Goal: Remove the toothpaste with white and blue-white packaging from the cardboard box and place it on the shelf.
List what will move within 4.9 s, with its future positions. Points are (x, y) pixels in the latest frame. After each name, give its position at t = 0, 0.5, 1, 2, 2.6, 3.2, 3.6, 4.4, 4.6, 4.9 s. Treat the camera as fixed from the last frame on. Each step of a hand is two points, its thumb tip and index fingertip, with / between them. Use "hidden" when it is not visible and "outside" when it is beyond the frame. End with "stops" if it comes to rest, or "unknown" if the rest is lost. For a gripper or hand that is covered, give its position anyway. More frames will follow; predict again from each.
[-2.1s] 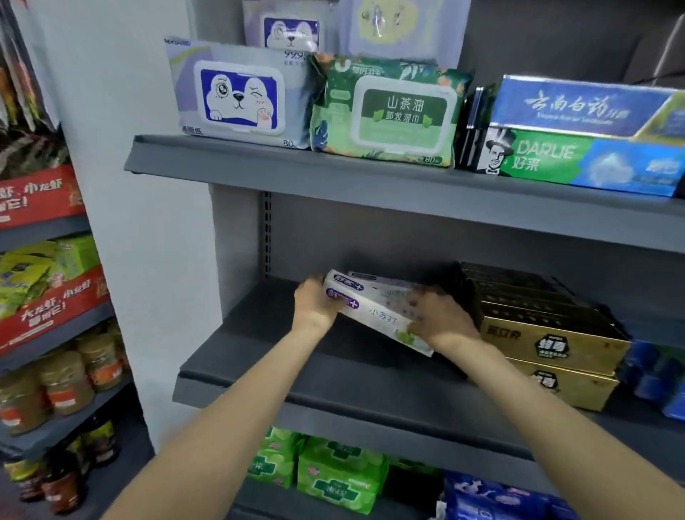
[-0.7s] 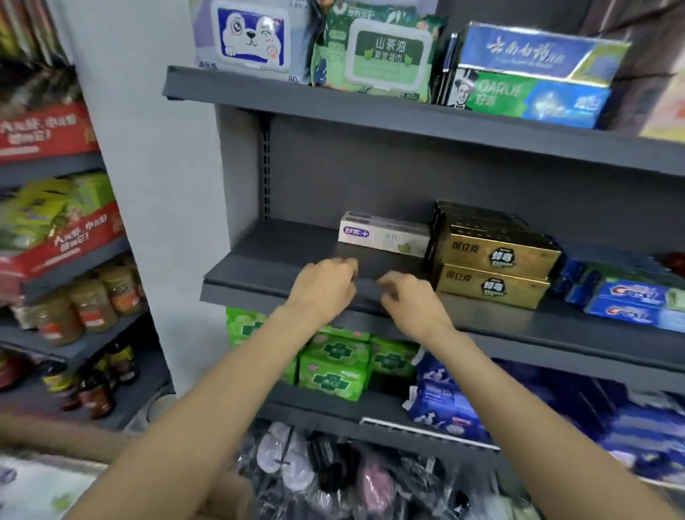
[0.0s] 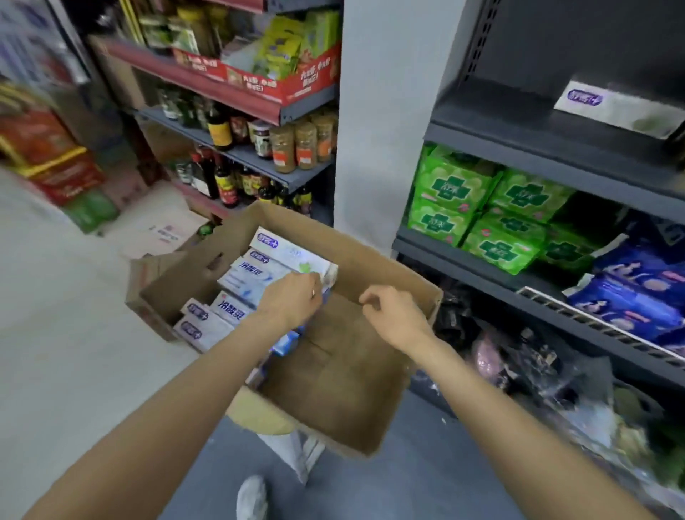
white toothpaste box with purple logo: (211, 321) (211, 321) (215, 331) (223, 283) (466, 190) outside outside (677, 60) outside outside
white toothpaste box with purple logo: (199, 337) (199, 337) (209, 350) (218, 309) (415, 216) (578, 109) (602, 73) (597, 65) (604, 60) (631, 63)
left hand: (316, 288)/(313, 288) (216, 343)/(238, 309) (196, 342)/(244, 315) (228, 330)/(241, 296) (460, 209)/(460, 221) (583, 89)/(551, 115) (610, 53)/(584, 83) (602, 63)/(583, 68) (598, 65)/(584, 69) (619, 88)/(610, 65)
right hand: (368, 303)/(357, 300) (263, 331)/(273, 317) (236, 374)/(268, 319) (266, 315)/(284, 284) (489, 197)/(495, 197) outside outside (663, 108)/(653, 98) (651, 96)/(650, 83) (656, 61)/outside

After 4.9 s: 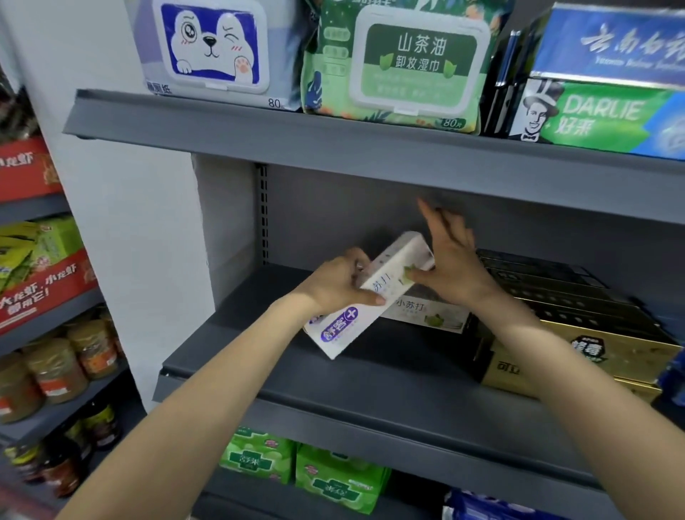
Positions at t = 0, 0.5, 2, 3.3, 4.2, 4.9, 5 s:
white toothpaste box with purple logo: (369, 294) (409, 319) (396, 318) stops
left hand: (383, 300)/(370, 272) (385, 313)/(357, 287) outside outside outside outside outside
right hand: (407, 272)/(414, 201) (443, 314)/(433, 296) outside outside outside outside outside

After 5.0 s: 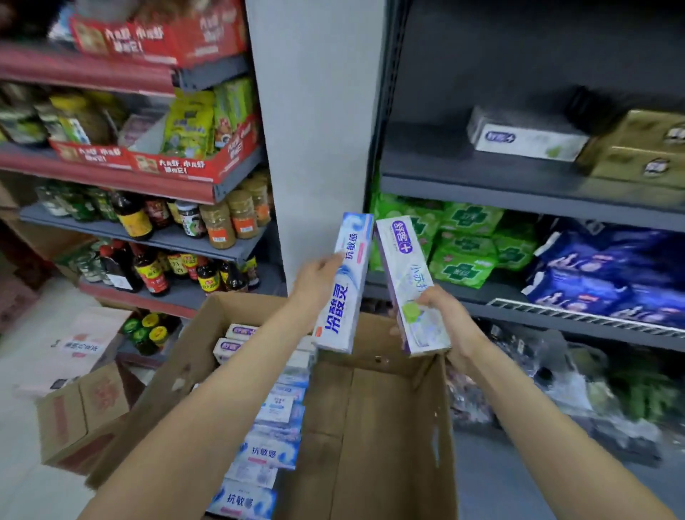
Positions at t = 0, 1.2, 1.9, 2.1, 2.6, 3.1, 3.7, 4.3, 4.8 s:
white toothpaste box with purple logo: (412, 284) (570, 89) (539, 80) (534, 78) (530, 95) stops
blue-white toothpaste box: (344, 282) (446, 86) (434, 110) (435, 109) (436, 108) (437, 107) (433, 112) stops
pair of white toothpaste boxes: (238, 341) (238, 341) (238, 341) (238, 341) (238, 341) (238, 341) (238, 341) (238, 341) (267, 346)
left hand: (341, 253)/(348, 256) (443, 83)/(457, 72) (441, 105)/(448, 99) (440, 101)/(448, 97) (452, 109)/(455, 102) (461, 108)/(462, 100) (524, 134)/(518, 138) (356, 362)/(347, 367) (238, 380)/(237, 354)
right hand: (408, 297)/(402, 294) (573, 84)/(581, 81) (548, 80)/(550, 60) (541, 77)/(538, 58) (546, 89)/(535, 76) (542, 97)/(535, 76) (560, 144)/(544, 140) (410, 372)/(396, 371) (297, 382)/(301, 347)

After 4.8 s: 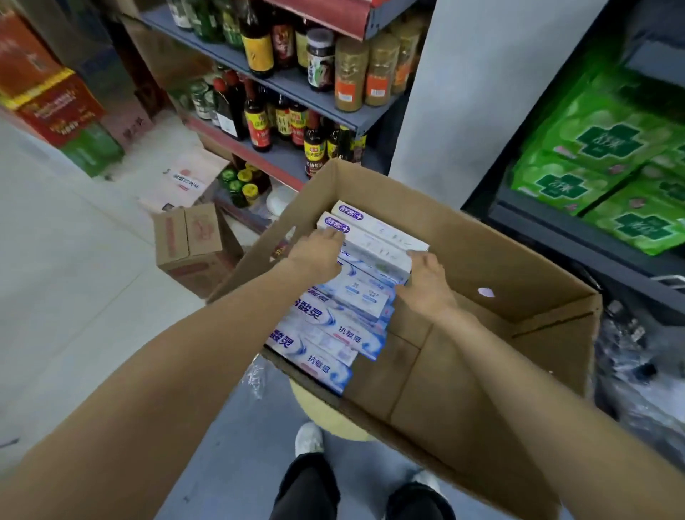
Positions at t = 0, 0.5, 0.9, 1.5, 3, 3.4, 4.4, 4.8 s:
pair of white toothpaste boxes: (371, 238) (364, 233) (389, 245) (661, 219) outside outside outside outside
left hand: (336, 262)/(339, 236) (343, 248)/(356, 225) (371, 259)/(392, 219) (605, 227)/(659, 163) outside outside outside outside
right hand: (396, 285)/(408, 252) (374, 266)/(399, 241) (398, 276)/(422, 249) (658, 262)/outside outside outside outside outside

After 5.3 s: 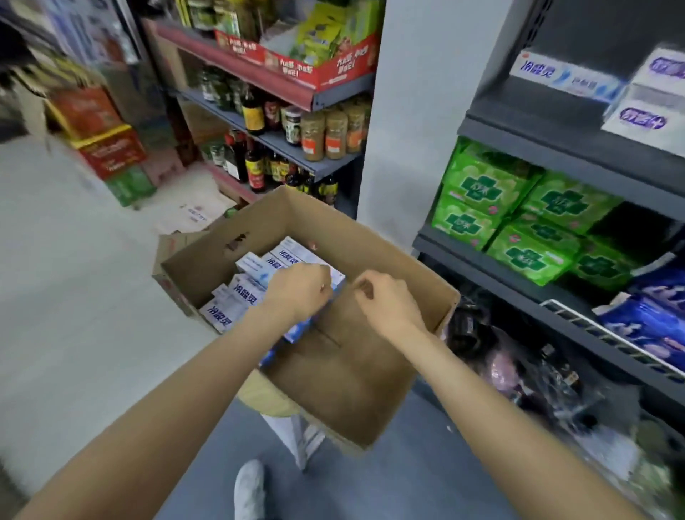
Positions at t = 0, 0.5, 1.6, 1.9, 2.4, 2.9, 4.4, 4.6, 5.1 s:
blue-white toothpaste box: (246, 293) (246, 293) (273, 293) (291, 281) (310, 261) (326, 213) (638, 30) (588, 39) (557, 78)
blue-white toothpaste box: (254, 328) (254, 328) (253, 324) (265, 328) (276, 256) (306, 199) (566, 50) (542, 44) (539, 56)
left hand: (323, 280)/(320, 283) (240, 302)/(255, 271) (224, 315)/(247, 297) (243, 317)/(257, 308) (267, 278)/(285, 271) (308, 196)/(321, 212) (574, 30)/(569, 47) (551, 25)/(534, 39) (549, 39)/(533, 58)
right hand: (361, 290)/(352, 286) (277, 313)/(297, 283) (300, 334)/(311, 294) (301, 327)/(310, 316) (298, 305)/(313, 291) (333, 230)/(329, 238) (641, 17)/(648, 25) (586, 36)/(595, 23) (568, 59)/(567, 54)

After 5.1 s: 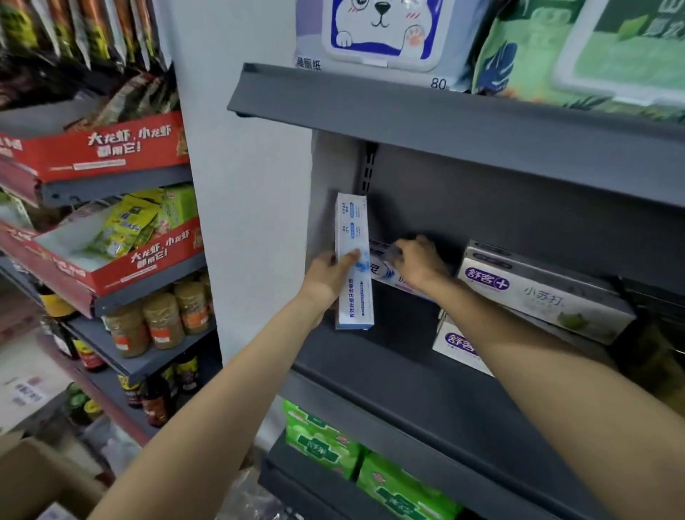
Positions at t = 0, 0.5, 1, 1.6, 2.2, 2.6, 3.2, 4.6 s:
blue-white toothpaste box: (354, 261) (407, 229) (400, 253) (386, 280) stops
left hand: (356, 248)/(351, 258) (394, 262)/(375, 223) (346, 273)/(347, 241) (348, 273)/(365, 248) (299, 395)/(304, 387) outside outside outside
right hand: (393, 254)/(394, 245) (399, 223)/(402, 213) (425, 242)/(421, 226) (412, 276)/(408, 263) (356, 423)/(339, 421) outside outside outside

